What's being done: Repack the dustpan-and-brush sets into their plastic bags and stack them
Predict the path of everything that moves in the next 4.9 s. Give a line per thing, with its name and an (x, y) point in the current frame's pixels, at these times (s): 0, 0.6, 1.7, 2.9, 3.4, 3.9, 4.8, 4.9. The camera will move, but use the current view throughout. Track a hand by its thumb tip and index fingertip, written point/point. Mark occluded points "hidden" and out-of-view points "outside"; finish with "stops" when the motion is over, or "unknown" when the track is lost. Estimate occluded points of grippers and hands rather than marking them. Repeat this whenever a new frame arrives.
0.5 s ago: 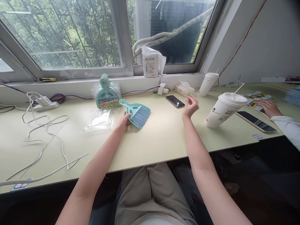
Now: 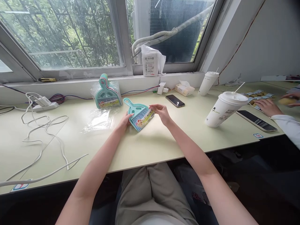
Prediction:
teal dustpan-and-brush set: (139, 115) (142, 117) (140, 112) (143, 112) (140, 115) (137, 118) (144, 107) (144, 107)
colorful paper label card: (146, 118) (146, 120) (145, 115) (145, 112) (144, 117) (139, 119) (145, 110) (144, 110)
clear plastic bag: (99, 120) (99, 120) (99, 120) (96, 122) (111, 113) (119, 108) (129, 96) (131, 96)
left hand: (134, 114)/(134, 112) (142, 119)/(140, 113) (142, 118)/(136, 109) (110, 119)/(107, 114) (115, 113)/(115, 109) (128, 113)/(130, 113) (133, 113)/(128, 103) (136, 116)/(132, 104)
right hand: (151, 108)/(149, 106) (152, 110)/(152, 109) (147, 112)/(147, 113) (149, 114)/(149, 112) (146, 117)/(146, 115) (142, 119)/(142, 117) (149, 111)/(149, 110) (149, 111)/(150, 110)

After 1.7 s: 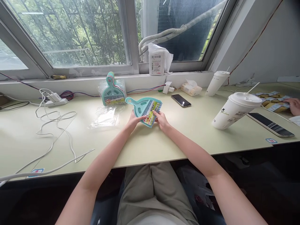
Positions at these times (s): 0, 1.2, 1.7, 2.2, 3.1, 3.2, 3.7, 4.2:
teal dustpan-and-brush set: (145, 110) (148, 110) (145, 113) (142, 116) (149, 105) (149, 105) (149, 104) (152, 102)
colorful paper label card: (152, 112) (154, 111) (152, 114) (147, 117) (155, 108) (155, 108) (154, 109) (155, 107)
clear plastic bag: (105, 117) (103, 119) (117, 110) (125, 105) (135, 94) (137, 94) (142, 98) (149, 98)
left hand: (147, 117)/(142, 107) (115, 117)/(113, 112) (121, 110)/(121, 107) (134, 111)/(136, 111) (139, 111)/(133, 101) (141, 114)/(137, 102) (143, 111)/(146, 109) (150, 115)/(151, 112)
right hand: (153, 110)/(152, 111) (154, 112)/(154, 111) (151, 115)/(151, 114) (147, 117)/(147, 116) (154, 109)/(155, 109) stops

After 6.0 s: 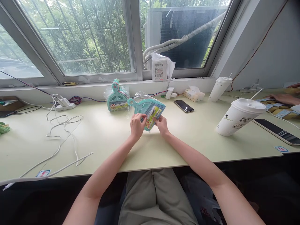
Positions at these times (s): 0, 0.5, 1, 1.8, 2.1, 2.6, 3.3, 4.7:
teal dustpan-and-brush set: (149, 111) (147, 112) (147, 112) (139, 117) (146, 111) (153, 106) (151, 107) (150, 108)
colorful paper label card: (154, 116) (153, 118) (154, 116) (149, 120) (155, 112) (157, 113) (155, 113) (154, 113)
clear plastic bag: (146, 108) (145, 108) (146, 108) (138, 115) (145, 109) (153, 106) (151, 106) (150, 107)
left hand: (146, 117)/(147, 117) (147, 119)/(151, 118) (147, 122)/(152, 116) (145, 120)/(147, 111) (151, 122)/(155, 113) (152, 118)/(152, 113) (148, 115)/(147, 110) (149, 117)/(143, 111)
right hand: (151, 117)/(153, 116) (151, 117)/(152, 116) (152, 117)/(153, 116) (146, 122)/(148, 120) (151, 117)/(152, 116) (156, 113)/(157, 112) (156, 114)/(156, 113) (154, 116)/(155, 113)

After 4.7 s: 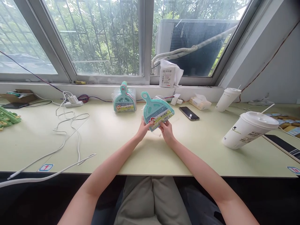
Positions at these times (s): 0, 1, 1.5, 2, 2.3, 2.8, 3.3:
teal dustpan-and-brush set: (157, 112) (147, 114) (152, 115) (155, 113) (158, 111) (154, 116) (155, 111)
colorful paper label card: (160, 117) (149, 119) (154, 122) (156, 119) (158, 118) (154, 122) (155, 114)
clear plastic bag: (157, 111) (147, 114) (152, 115) (155, 113) (158, 111) (154, 116) (155, 111)
left hand: (154, 121)/(149, 115) (143, 120)/(144, 117) (149, 122)/(150, 119) (148, 117)/(143, 111) (149, 119)/(144, 111) (142, 119)/(141, 117) (121, 116)/(116, 114)
right hand: (160, 121)/(161, 118) (164, 119)/(162, 118) (167, 117)/(164, 115) (167, 118)/(165, 115) (168, 117)/(168, 115) (161, 124)/(163, 119) (161, 112)/(162, 110)

